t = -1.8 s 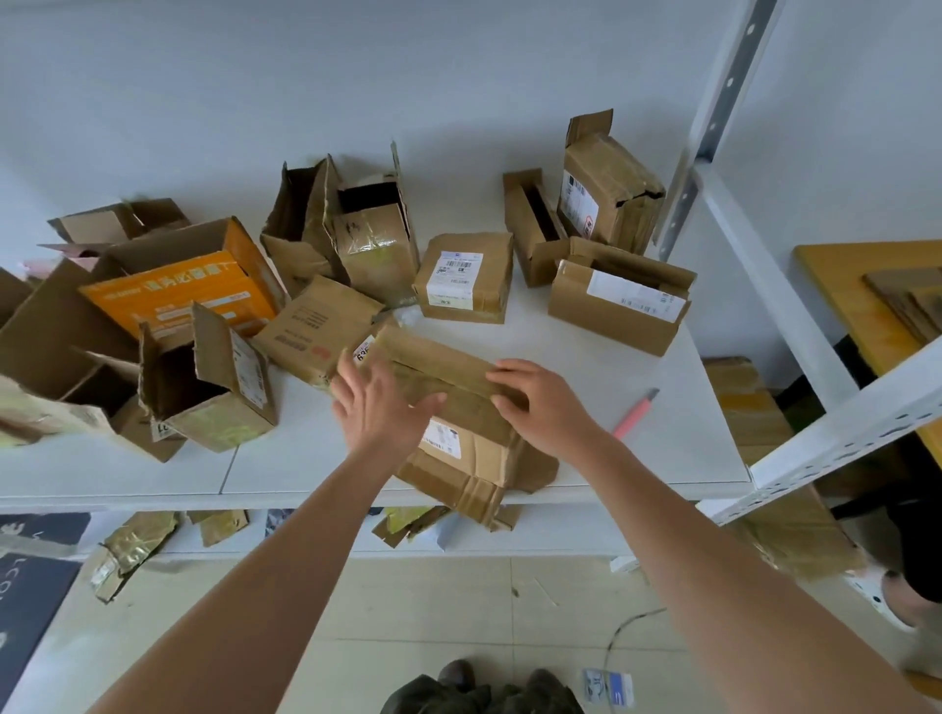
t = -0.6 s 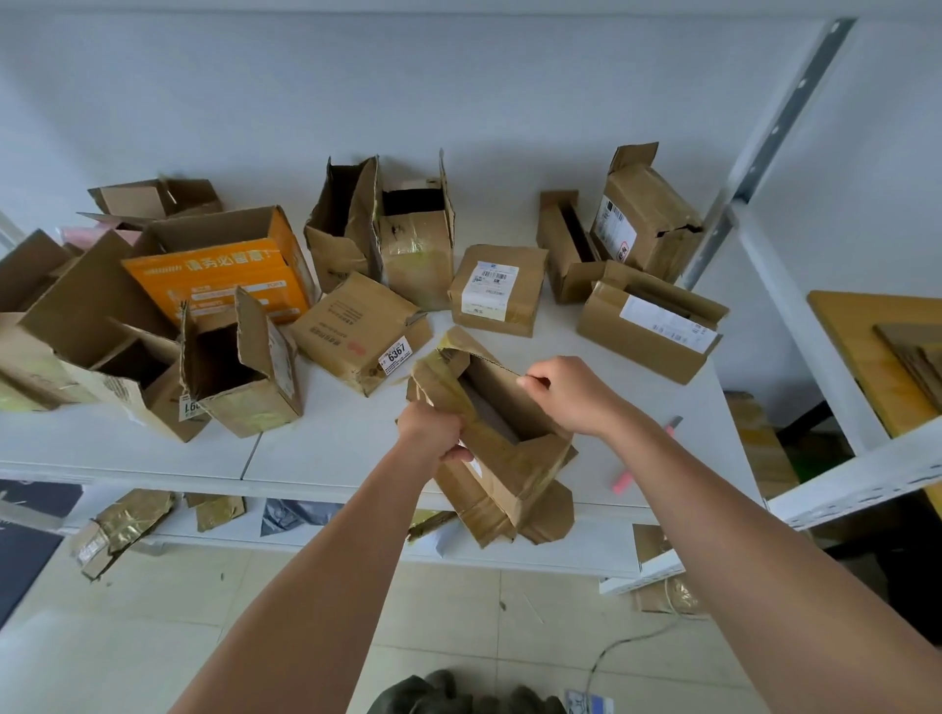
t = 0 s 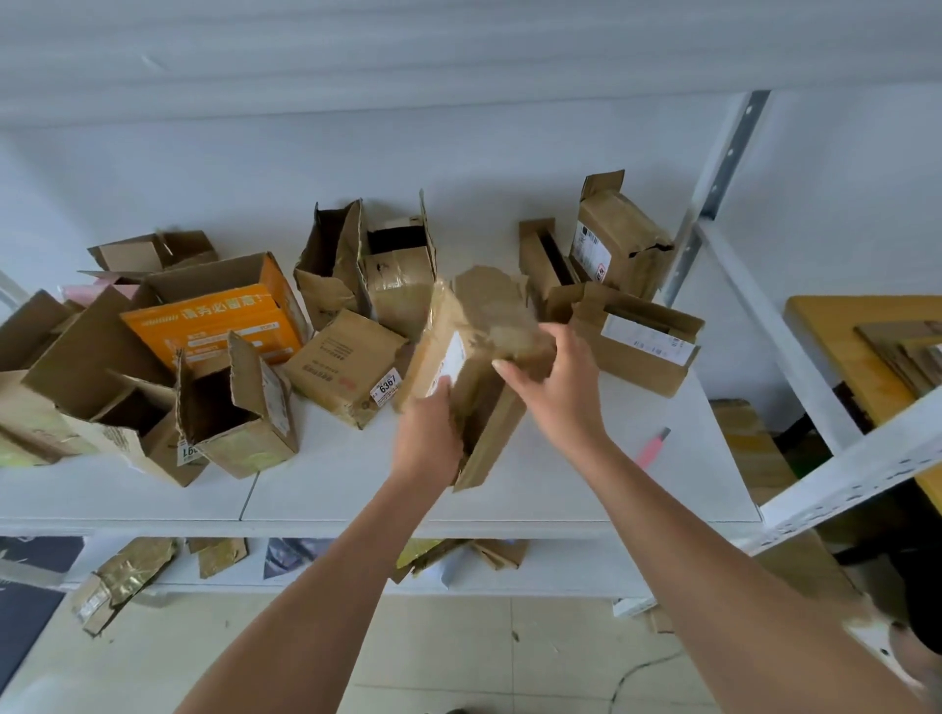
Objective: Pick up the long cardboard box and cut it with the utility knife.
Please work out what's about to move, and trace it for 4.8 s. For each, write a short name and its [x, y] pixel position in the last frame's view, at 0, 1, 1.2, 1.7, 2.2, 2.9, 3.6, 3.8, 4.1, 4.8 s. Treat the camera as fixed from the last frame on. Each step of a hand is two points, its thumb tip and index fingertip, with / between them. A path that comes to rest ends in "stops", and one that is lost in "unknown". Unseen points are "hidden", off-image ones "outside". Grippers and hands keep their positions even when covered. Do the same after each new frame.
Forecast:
brown cardboard box with white shipping label: [474, 368] [496, 413] [495, 416] [489, 415] [491, 419] [480, 443] [475, 434] [472, 435] [470, 441] [463, 439]
left hand: [436, 414]/[451, 389] [471, 415]/[470, 377] [494, 438]/[474, 383] [456, 452]/[475, 434] [471, 415]/[455, 434] [462, 422]/[454, 441] [405, 432]/[336, 407] [419, 436]/[360, 419] [409, 423]/[366, 412] [360, 451]/[371, 433]
right hand: [495, 362]/[538, 324] [568, 436]/[549, 384] [569, 445]/[558, 391] [568, 437]/[552, 386] [519, 438]/[546, 390] [532, 484]/[528, 445] [576, 427]/[565, 435] [572, 428]/[564, 433] [567, 436]/[560, 446] [561, 430]/[569, 460]

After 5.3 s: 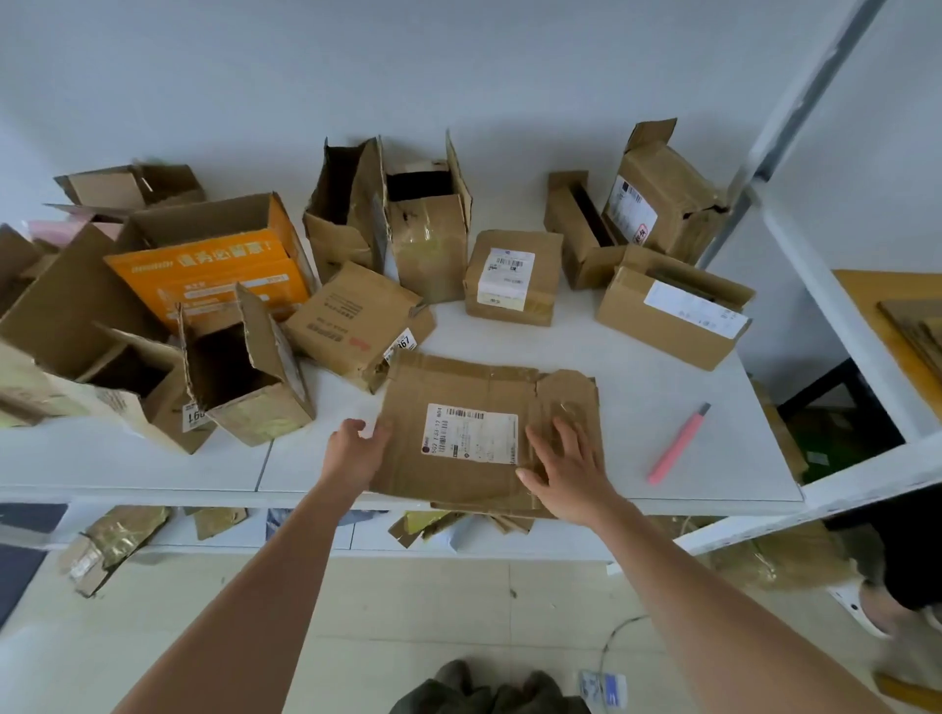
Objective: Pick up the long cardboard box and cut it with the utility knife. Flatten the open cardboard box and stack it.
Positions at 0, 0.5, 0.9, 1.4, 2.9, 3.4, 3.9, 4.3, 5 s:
brown cardboard box with white shipping label: [486, 434] [490, 434] [486, 435] [441, 396] outside outside outside [4, 372] [47, 380]
left hand: [385, 417]/[369, 428] [431, 445]/[400, 409] [398, 429]/[387, 426] [313, 351]/[303, 328] outside outside outside outside outside
right hand: [520, 465]/[532, 424] [519, 470]/[533, 426] [515, 467]/[531, 421] [521, 374]/[522, 374] outside outside [10, 380]/[50, 318] [19, 403]/[28, 346] outside/[16, 367]

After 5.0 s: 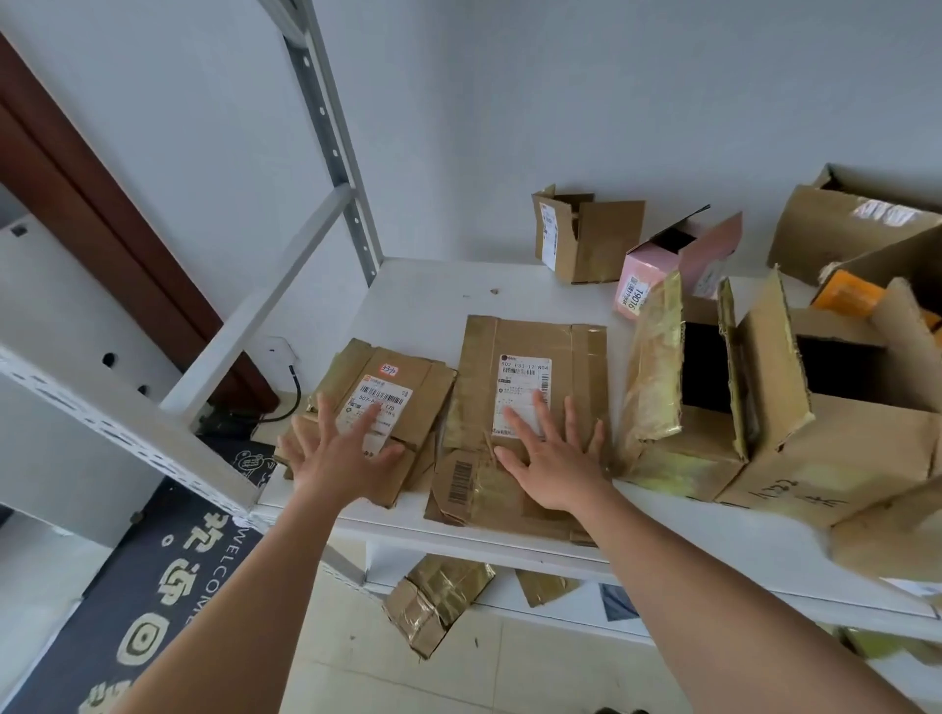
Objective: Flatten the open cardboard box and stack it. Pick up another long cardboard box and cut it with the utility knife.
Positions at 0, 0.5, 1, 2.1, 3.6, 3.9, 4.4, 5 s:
brown cardboard box with white shipping label: [527, 423] [527, 419] [528, 410] [514, 349] stops
small flattened cardboard box with label and red sticker: [374, 417] [376, 416] [380, 411] [369, 375] [369, 375] [369, 375] hidden hidden
long cardboard box with yellow tape: [681, 400] [681, 400] [681, 400] [686, 369] outside outside outside outside
left hand: [400, 443]/[377, 400] [406, 425]/[353, 387] [415, 416]/[362, 387] [599, 420]/[581, 431] outside outside outside outside
right hand: [497, 446]/[506, 405] [500, 443]/[494, 405] [522, 452]/[470, 412] [644, 395]/[680, 368] outside outside outside outside

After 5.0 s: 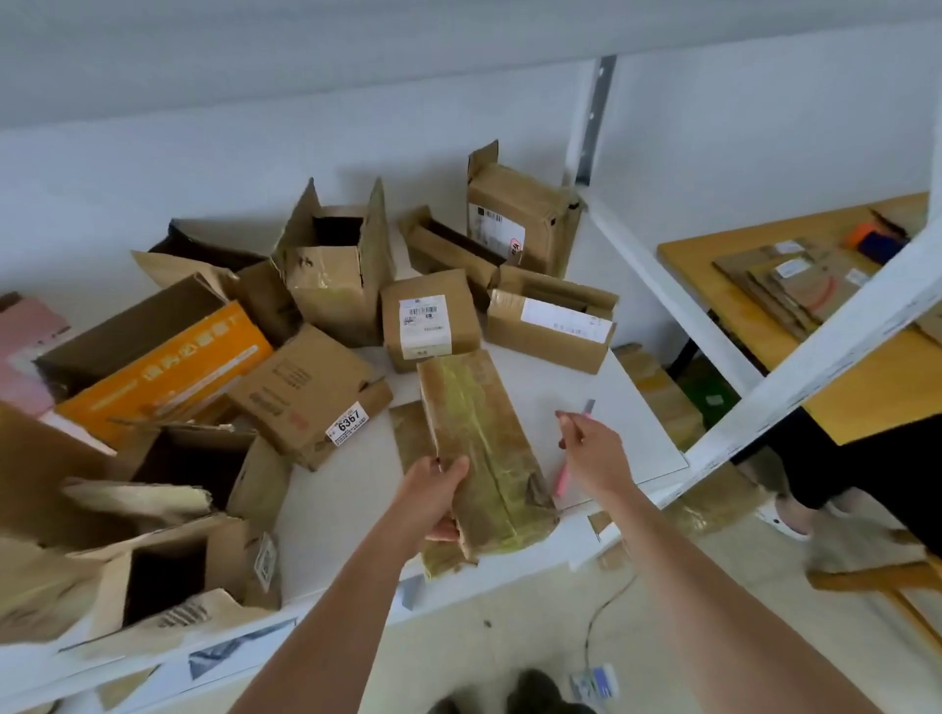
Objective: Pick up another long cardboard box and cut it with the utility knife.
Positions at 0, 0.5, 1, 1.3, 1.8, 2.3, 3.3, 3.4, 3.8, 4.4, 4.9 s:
long cardboard box with yellow tape: [481, 450] [493, 458] [497, 458] [496, 461] [494, 462] [492, 460] [520, 455] [518, 454] [498, 449] stops
pink utility knife: [568, 462] [594, 425] [520, 385] [511, 392] [498, 395] [503, 407] [699, 531] [700, 518] [692, 467] [672, 466] [692, 515]
left hand: [468, 458]/[459, 468] [489, 470]/[483, 482] [486, 452]/[468, 447] [475, 440]/[470, 445] [472, 448]/[473, 449] [470, 447]/[468, 461] [510, 462]/[478, 403] [518, 456]/[481, 410] [527, 449]/[505, 405] [531, 460]/[503, 410] [534, 463]/[503, 409]
right hand: [564, 418]/[553, 415] [585, 410]/[590, 404] [489, 369]/[483, 363] [475, 382]/[470, 371] [466, 382]/[464, 372] [471, 399]/[469, 394] [652, 477]/[659, 476] [659, 462]/[664, 461] [651, 424]/[648, 429] [631, 430]/[626, 431] [649, 471]/[640, 473]

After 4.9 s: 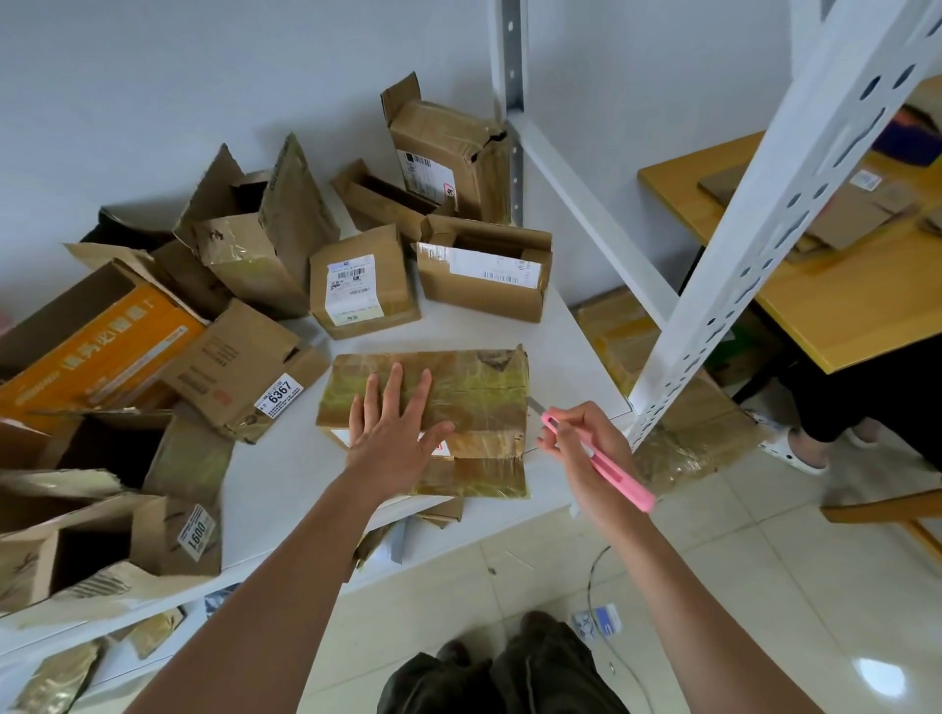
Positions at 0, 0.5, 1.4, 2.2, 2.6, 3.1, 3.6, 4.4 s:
long cardboard box with yellow tape: [430, 412] [430, 414] [379, 413] [403, 395] stops
pink utility knife: [601, 462] [613, 463] [514, 395] [567, 426] [551, 439] [544, 437] [544, 439] [525, 480]
left hand: [446, 421]/[423, 368] [446, 423]/[426, 370] [376, 388]/[306, 376] [431, 404]/[427, 349] [433, 422]/[430, 352] stops
right hand: [558, 420]/[551, 422] [564, 430]/[557, 435] [495, 355]/[494, 354] [539, 379]/[538, 379] [523, 395]/[519, 393] [514, 400]/[511, 397] [518, 397]/[515, 398] [496, 438]/[494, 435]

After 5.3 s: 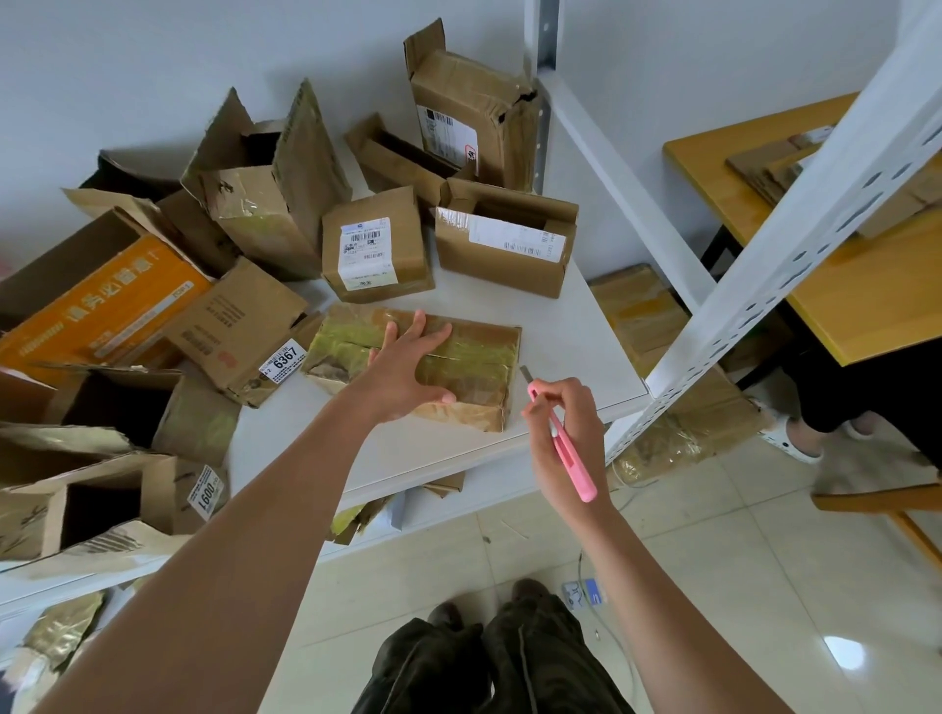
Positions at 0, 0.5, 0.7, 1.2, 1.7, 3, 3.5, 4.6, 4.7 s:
long cardboard box with yellow tape: [417, 365] [418, 365] [418, 365] [416, 361] [392, 382] [355, 415] stops
pink utility knife: [562, 443] [549, 448] [558, 452] [586, 420] [515, 359] [507, 363] stops
left hand: [450, 397]/[446, 321] [449, 400]/[446, 322] [449, 400]/[446, 322] [432, 402]/[442, 324] [416, 395]/[398, 348] [341, 423]/[301, 395] [337, 424]/[299, 397] [370, 419]/[332, 437] [357, 417]/[334, 430]
right hand: [535, 400]/[534, 393] [525, 407]/[526, 402] [528, 412]/[527, 408] [563, 387]/[563, 377] [524, 361]/[500, 311] [332, 423]/[366, 352] [341, 413]/[353, 357] [378, 413]/[396, 410] [378, 414]/[396, 413]

